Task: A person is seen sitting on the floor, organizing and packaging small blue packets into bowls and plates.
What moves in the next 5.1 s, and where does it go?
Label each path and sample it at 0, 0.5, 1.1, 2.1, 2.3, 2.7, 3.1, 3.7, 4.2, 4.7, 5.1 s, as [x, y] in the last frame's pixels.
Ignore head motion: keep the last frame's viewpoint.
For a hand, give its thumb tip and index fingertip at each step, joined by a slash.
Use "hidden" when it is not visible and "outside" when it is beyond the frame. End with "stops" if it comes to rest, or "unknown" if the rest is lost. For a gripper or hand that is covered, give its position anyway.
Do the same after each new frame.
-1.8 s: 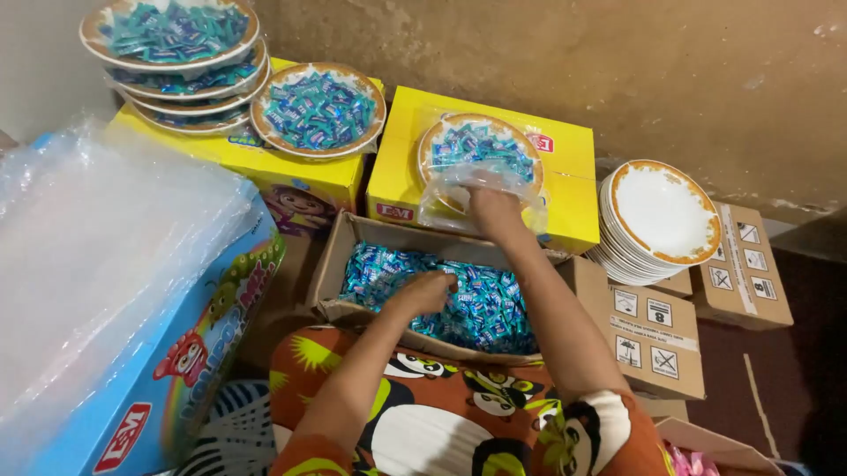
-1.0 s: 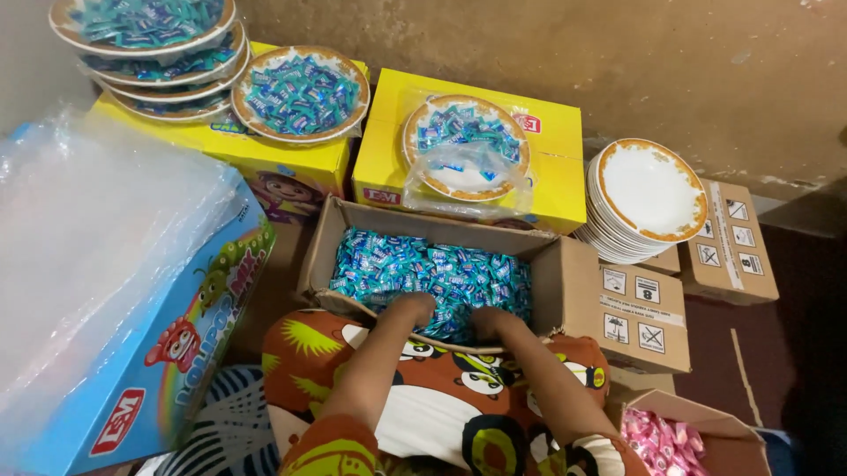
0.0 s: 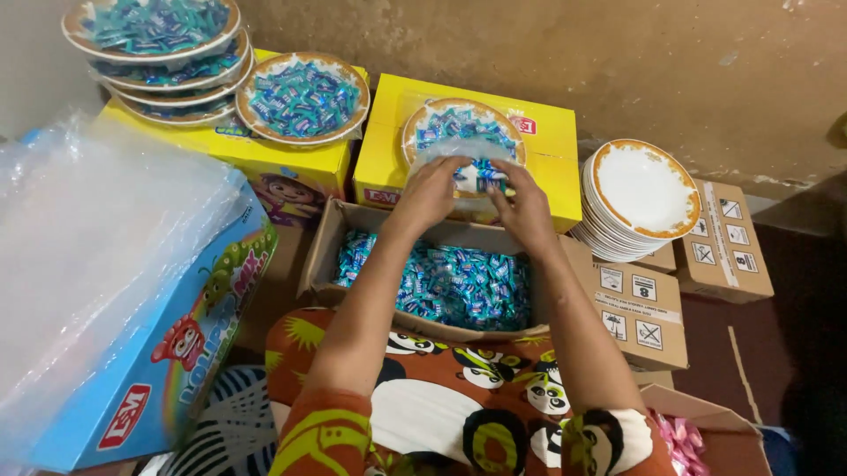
handful of blue candy packets: [479, 173] [461, 175] [461, 175] hidden hidden hidden hidden hidden hidden hidden hidden
handful of blue candy packets: hidden hidden [450, 317] [483, 161] [469, 178] hidden hidden hidden hidden hidden hidden
handful of blue candy packets: hidden hidden hidden hidden hidden hidden [451, 320] [457, 300] [482, 171] [466, 180] hidden
left hand: [448, 183]/[469, 162] [431, 289]/[441, 281] [429, 314]/[435, 309] [450, 180]/[473, 162] [442, 249]/[458, 248] [422, 317]/[426, 313] [428, 318]/[431, 313] [438, 305]/[438, 299] [451, 194]/[471, 153] [425, 299]/[440, 289] [424, 325]/[430, 317]
right hand: [493, 190]/[490, 160] [479, 302]/[469, 293] [465, 323]/[462, 318] [507, 183]/[500, 156] [493, 250]/[485, 247] [481, 336]/[478, 330] [474, 330]/[469, 323] [468, 309]/[469, 303] [495, 195]/[495, 163] [469, 314]/[472, 314] [473, 338]/[469, 337]

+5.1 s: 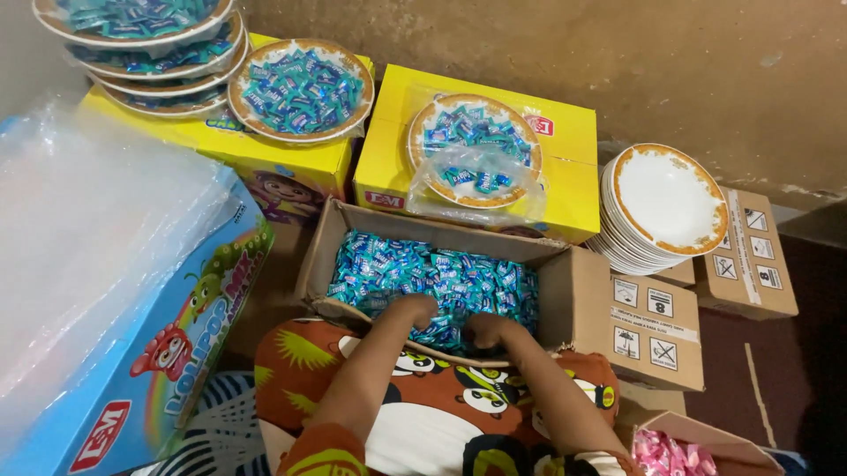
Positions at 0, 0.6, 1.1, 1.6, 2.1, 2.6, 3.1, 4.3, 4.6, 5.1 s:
handful of blue candy packets: [451, 324] [457, 298] [467, 179] hidden hidden hidden hidden hidden hidden hidden
handful of blue candy packets: hidden hidden hidden hidden hidden [449, 316] [455, 301] [493, 179] [472, 175] [472, 175]
left hand: [424, 330]/[431, 320] [422, 299]/[434, 289] [448, 214]/[465, 195] [431, 293]/[439, 289] [423, 312]/[423, 309] [431, 320]/[433, 309] [427, 311]/[430, 311] [469, 196]/[495, 167] [434, 290]/[448, 282] [420, 325]/[421, 322]
right hand: [475, 345]/[470, 343] [482, 310]/[472, 308] [500, 196]/[481, 180] [467, 185]/[464, 180] [475, 334]/[474, 323] [467, 334]/[463, 330] [476, 315]/[470, 303] [512, 197]/[498, 172] [475, 286]/[469, 284] [482, 343]/[479, 337]

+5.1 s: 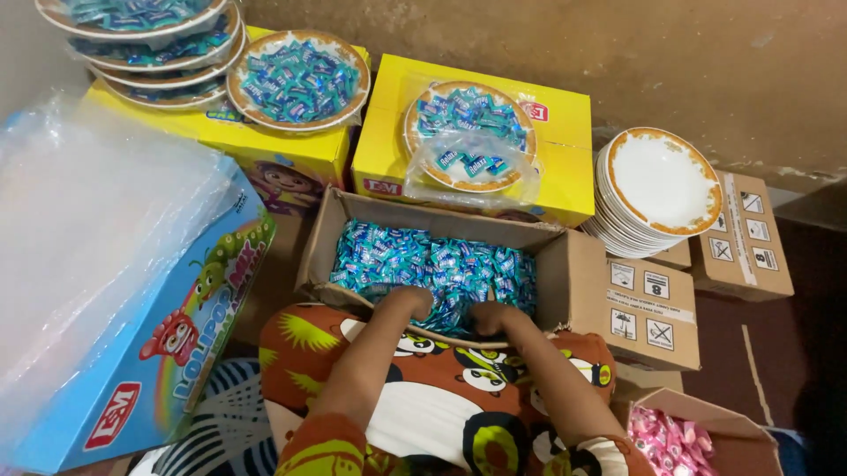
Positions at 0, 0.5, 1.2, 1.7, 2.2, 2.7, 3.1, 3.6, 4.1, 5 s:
handful of blue candy packets: hidden [451, 286] [486, 168] hidden hidden hidden hidden hidden hidden hidden
handful of blue candy packets: hidden hidden hidden hidden hidden [452, 285] [465, 261] [474, 162] [474, 162] hidden
left hand: [421, 313]/[422, 310] [420, 290]/[427, 287] [460, 184]/[483, 173] [432, 281]/[440, 275] [413, 310]/[413, 308] [422, 296]/[417, 303] [444, 255]/[438, 266] [456, 227]/[457, 218] [426, 303]/[430, 297] [421, 287]/[416, 288]
right hand: [483, 330]/[480, 325] [474, 293]/[467, 289] [504, 182]/[489, 175] [461, 185]/[448, 177] [475, 338]/[469, 325] [468, 295]/[468, 285] [493, 278]/[483, 260] [522, 221]/[506, 219] [480, 329]/[470, 311] [481, 294]/[471, 283]

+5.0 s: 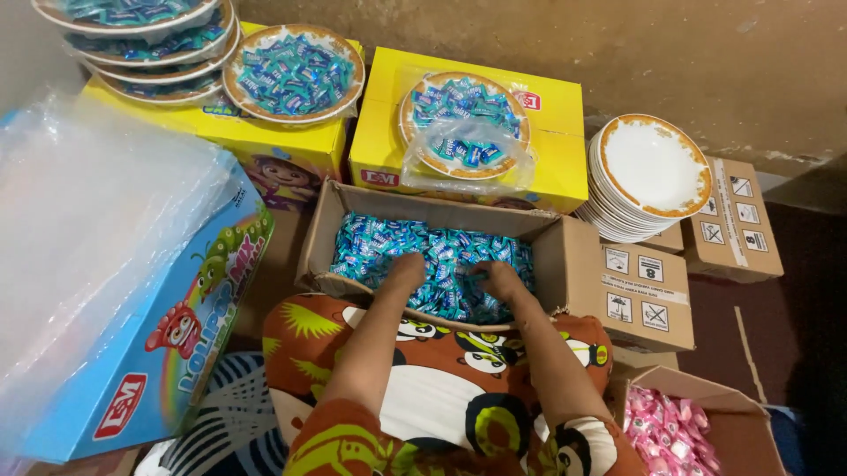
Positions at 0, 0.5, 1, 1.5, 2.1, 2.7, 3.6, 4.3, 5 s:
handful of blue candy packets: [450, 272] [485, 148] [473, 156] hidden hidden hidden hidden hidden hidden
handful of blue candy packets: hidden hidden hidden [456, 293] [474, 245] [458, 156] hidden hidden hidden
handful of blue candy packets: hidden hidden hidden hidden hidden hidden hidden [454, 275] [476, 157]
left hand: [421, 277]/[417, 278] [454, 158]/[477, 131] [438, 271]/[457, 258] [428, 296]/[426, 290] [436, 248]/[454, 246] [438, 248]/[451, 244] [414, 306]/[424, 294] [432, 281]/[434, 277] [449, 193]/[468, 169]
right hand: [481, 283]/[471, 273] [510, 168]/[498, 147] [487, 279]/[475, 271] [479, 300]/[470, 300] [503, 251]/[493, 236] [462, 165]/[453, 158] [472, 316]/[461, 292] [469, 276]/[473, 279] [508, 191]/[490, 165]

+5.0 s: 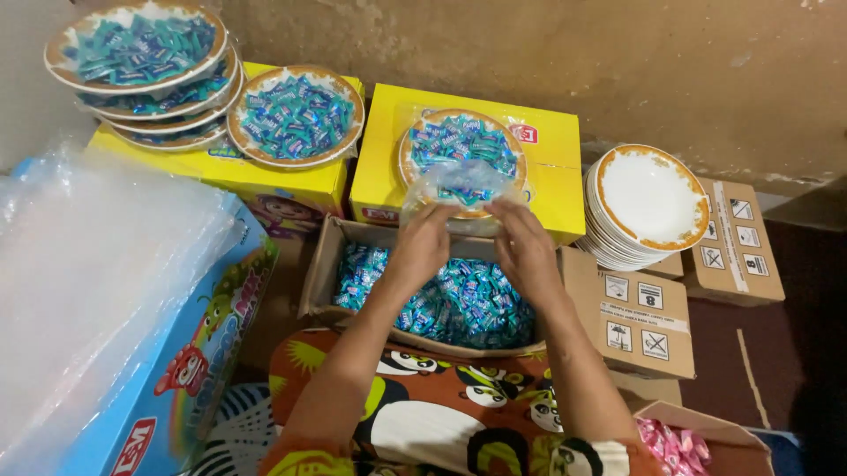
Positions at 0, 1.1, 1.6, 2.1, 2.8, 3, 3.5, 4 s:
handful of blue candy packets: hidden hidden hidden hidden hidden [451, 308] [454, 295] [475, 175]
left hand: [443, 232]/[461, 208] [433, 312]/[435, 316] [451, 247]/[461, 237] [441, 283]/[444, 275] [429, 335]/[427, 322] [434, 320]/[424, 320] [418, 302]/[431, 296] [446, 202]/[459, 165]
right hand: [501, 231]/[481, 207] [472, 314]/[467, 316] [495, 274]/[483, 259] [482, 289]/[471, 282] [470, 329]/[465, 320] [471, 311]/[469, 294] [476, 289]/[474, 302] [485, 185]/[490, 148]

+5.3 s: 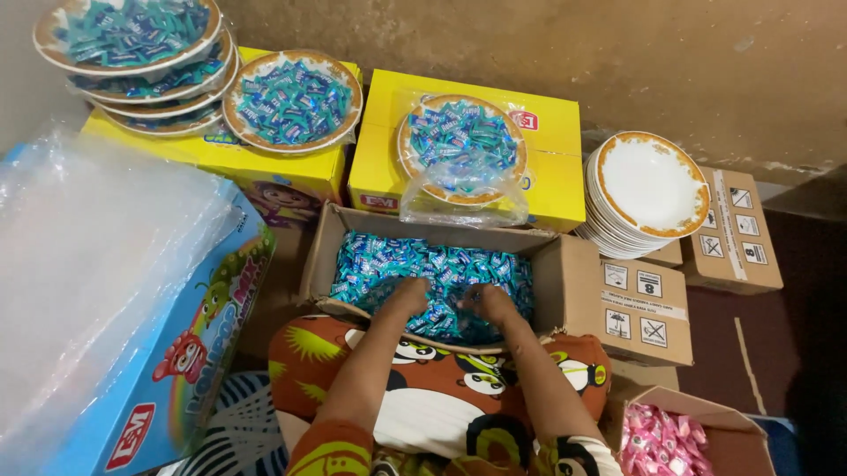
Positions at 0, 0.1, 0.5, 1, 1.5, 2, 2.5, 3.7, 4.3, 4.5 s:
handful of blue candy packets: [447, 296] [450, 293] [468, 244] [457, 185] hidden hidden hidden hidden hidden hidden
left hand: [426, 301]/[429, 291] [424, 300]/[431, 288] [448, 250]/[461, 244] [442, 240]/[460, 233] [424, 289]/[436, 279] [415, 324]/[420, 316] [430, 303]/[427, 294] [419, 319]/[427, 310] [437, 314]/[428, 293] [431, 286]/[427, 283]
right hand: [461, 304]/[466, 302] [469, 299]/[467, 297] [490, 252]/[486, 248] [452, 195]/[450, 182] [467, 273]/[460, 276] [475, 334]/[462, 323] [475, 295]/[466, 285] [474, 333]/[459, 308] [474, 301]/[460, 290] [474, 292]/[462, 284]

